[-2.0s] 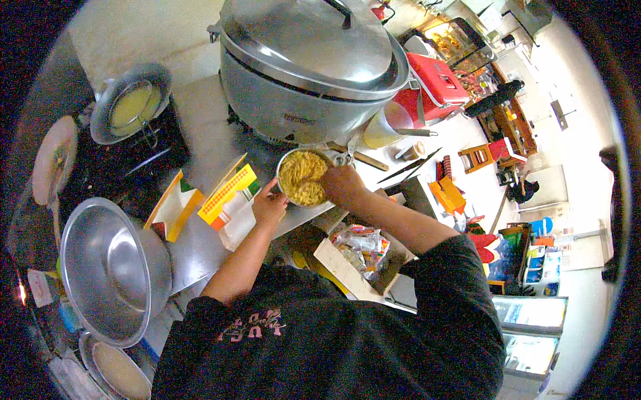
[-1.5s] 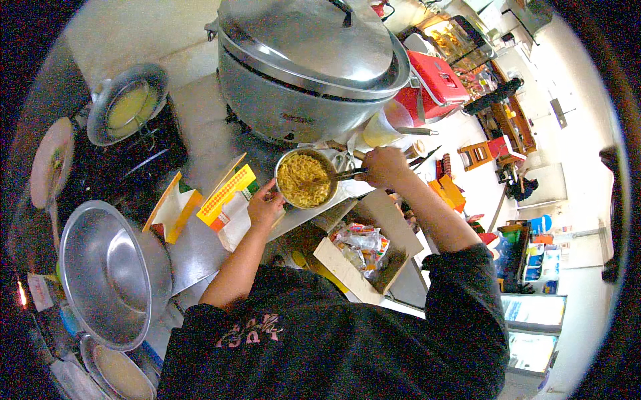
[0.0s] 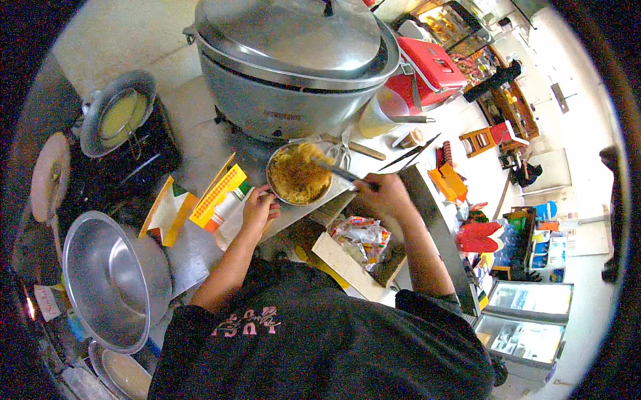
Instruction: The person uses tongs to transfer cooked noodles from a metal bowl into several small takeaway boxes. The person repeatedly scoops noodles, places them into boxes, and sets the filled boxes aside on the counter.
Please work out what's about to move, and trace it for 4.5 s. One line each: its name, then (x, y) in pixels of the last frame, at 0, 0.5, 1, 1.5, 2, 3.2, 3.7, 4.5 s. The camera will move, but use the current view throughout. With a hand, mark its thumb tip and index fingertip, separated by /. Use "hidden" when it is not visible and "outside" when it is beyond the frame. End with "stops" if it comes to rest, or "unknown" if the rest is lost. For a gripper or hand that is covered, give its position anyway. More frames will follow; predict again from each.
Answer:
metal tongs with black grips: (343, 173) (327, 172) (319, 174) (337, 170) (317, 182) (328, 164) (314, 183) (315, 180)
left hand: (272, 195)/(268, 187) (271, 195)/(270, 188) (273, 191)/(268, 178) (270, 192)/(267, 180) (266, 198)/(264, 185) (272, 197)/(269, 190) (266, 192)/(261, 182) (256, 183)/(260, 181)
right hand: (360, 185)/(367, 187) (341, 168)/(361, 167) (335, 186)/(341, 182) (359, 172)/(376, 182) (326, 187)/(336, 196) (334, 169)/(361, 161) (315, 185)/(334, 182) (322, 184)/(337, 192)

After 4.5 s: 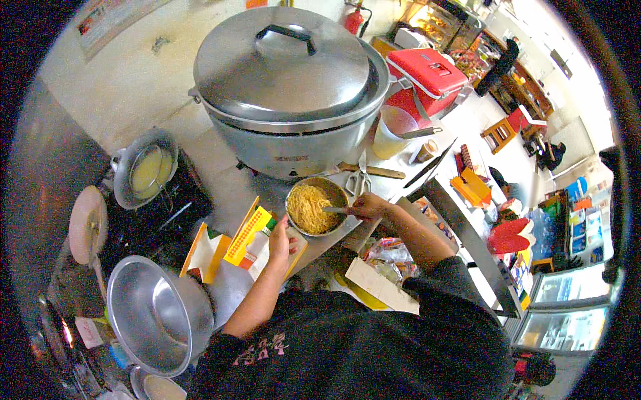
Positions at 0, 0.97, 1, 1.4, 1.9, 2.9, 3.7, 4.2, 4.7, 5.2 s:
metal tongs with black grips: (339, 210) (337, 193) (338, 190) (324, 207) (324, 202) (329, 190) (348, 196) (337, 211) (356, 193) (334, 196)
left hand: (283, 220)/(287, 218) (298, 259)/(306, 259) (296, 258)/(305, 257) (273, 240)/(277, 236) (278, 219)/(279, 216) (286, 227)/(279, 221) (297, 226)/(290, 218) (296, 225)/(288, 215) (294, 225)/(284, 218) (295, 223)/(290, 219)
right hand: (346, 213)/(362, 218) (358, 190)/(364, 182) (357, 189)/(363, 182) (333, 202)/(338, 193) (341, 194)/(344, 187) (344, 190)/(347, 187) (363, 194)/(387, 187) (349, 217)/(362, 225) (379, 205)/(388, 214) (351, 198)/(363, 187)

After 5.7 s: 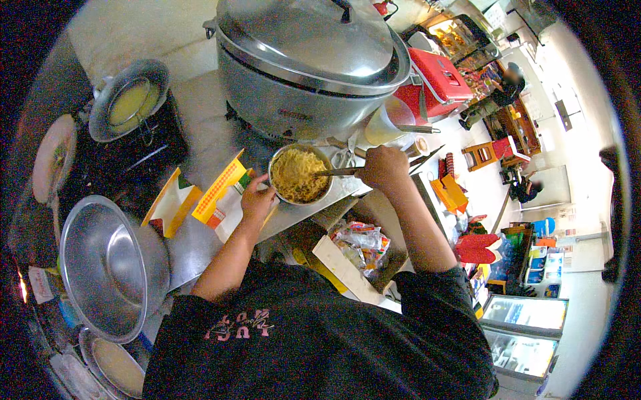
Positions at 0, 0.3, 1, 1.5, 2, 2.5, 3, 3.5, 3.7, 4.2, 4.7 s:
metal tongs with black grips: (340, 172) (312, 168) (318, 184) (335, 187) (375, 166) (339, 166) (341, 159) (315, 185) (317, 190) (351, 167) (313, 162)
portion of cooked yellow noodles: (298, 174) (299, 175) (297, 175) (299, 176) (316, 158) (302, 174) (299, 175) (298, 174) (297, 175) (304, 170) (299, 174)
right hand: (358, 169)/(373, 165) (322, 169)/(338, 167) (323, 188)/(338, 187) (350, 196)/(354, 208) (390, 180)/(397, 193) (351, 177)/(370, 169) (364, 163)/(391, 161) (319, 190)/(338, 200) (327, 197)/(340, 210) (365, 174)/(379, 186) (332, 166)/(347, 158)

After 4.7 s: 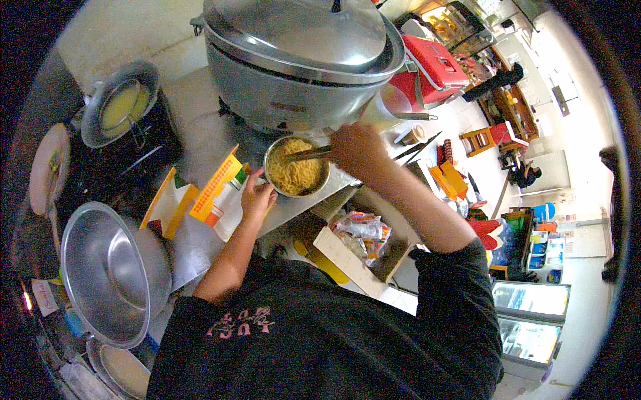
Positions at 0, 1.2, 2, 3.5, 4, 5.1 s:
metal tongs with black grips: (309, 154) (330, 165) (328, 178) (342, 165) (332, 172) (314, 180)
yellow and white takeaway box: (225, 198) (225, 198) (225, 198) (225, 198) (232, 203) (225, 220)
left hand: (273, 183)/(264, 170) (273, 183)/(268, 167) (274, 184)/(267, 167) (262, 187)/(260, 178) (232, 237)/(230, 249) (203, 245)/(205, 234)
right hand: (329, 157)/(344, 149) (339, 169)/(354, 155) (341, 177)/(345, 174) (352, 178)/(372, 168) (355, 183)/(369, 170) (337, 191)/(344, 194)

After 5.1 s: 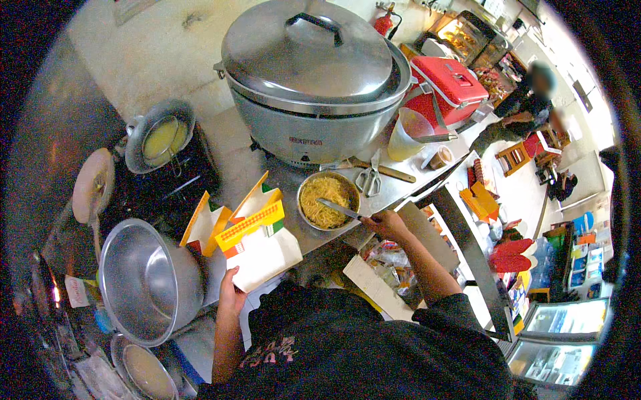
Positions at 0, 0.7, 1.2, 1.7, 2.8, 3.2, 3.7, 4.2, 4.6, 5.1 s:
metal tongs with black grips: (343, 210) (361, 195) (362, 192) (343, 207) (363, 189) (368, 207) (358, 211) (375, 188) (409, 158) (447, 96)
yellow and white takeaway box: (258, 246) (244, 223) (251, 229) (255, 223) (250, 220) (269, 255) (255, 289) (250, 257) (268, 217) (267, 217)
portion of cooked yellow noodles: (325, 201) (327, 199) (321, 201) (326, 202) (329, 196) (329, 201) (327, 199) (337, 181) (357, 161) (379, 99)
left hand: (236, 266)/(239, 258) (224, 248)/(238, 243) (230, 255)/(230, 245) (228, 246)/(237, 241) (231, 243)/(244, 239) (249, 277)/(260, 272) (229, 307)/(236, 297) (226, 282)/(244, 277) (247, 244)/(263, 237) (251, 246)/(264, 239)
right hand: (364, 219)/(373, 223) (384, 208)/(399, 206) (377, 194)/(405, 195) (363, 215)/(380, 221) (394, 205)/(404, 219) (381, 214)/(401, 207) (370, 220)/(377, 236) (392, 208)/(398, 230) (436, 181)/(445, 205) (484, 125)/(495, 155)

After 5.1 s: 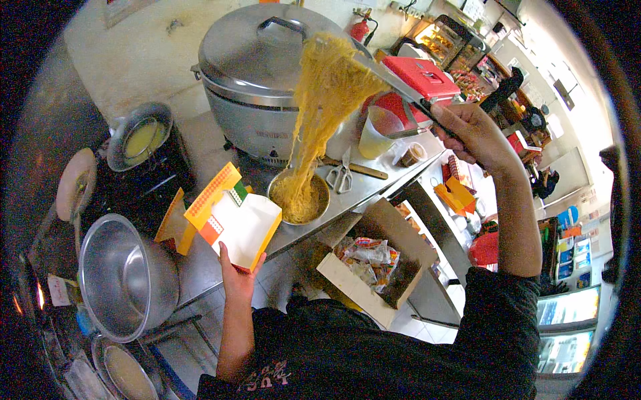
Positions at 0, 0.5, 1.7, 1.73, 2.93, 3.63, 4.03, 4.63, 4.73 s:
metal tongs with black grips: (395, 83) (451, 24) hidden hidden (318, 204) (307, 214) (285, 231) (282, 215) (286, 227)
yellow and white takeaway box: (235, 217) (238, 214) (247, 212) (247, 212) (244, 208) (242, 209) (246, 212) stops
portion of cooked yellow noodles: (327, 92) (341, 39) (263, 232) (264, 233) (251, 224) (250, 223) (264, 227) (258, 229) (257, 231)
left hand: (219, 244)/(232, 238) (223, 245)/(230, 238) (237, 244)/(258, 224) (236, 243)/(258, 223) (210, 235)/(236, 221) (217, 247)/(230, 226) (225, 254)/(238, 229) stops
right hand: (435, 107)/(451, 137) (485, 48)/(492, 82) (302, 206)/(305, 203) (301, 202)/(304, 200) (344, 223)/(349, 245) (331, 220)/(354, 220) (307, 244)/(325, 242) (304, 227)/(324, 227) (306, 237)/(327, 234)

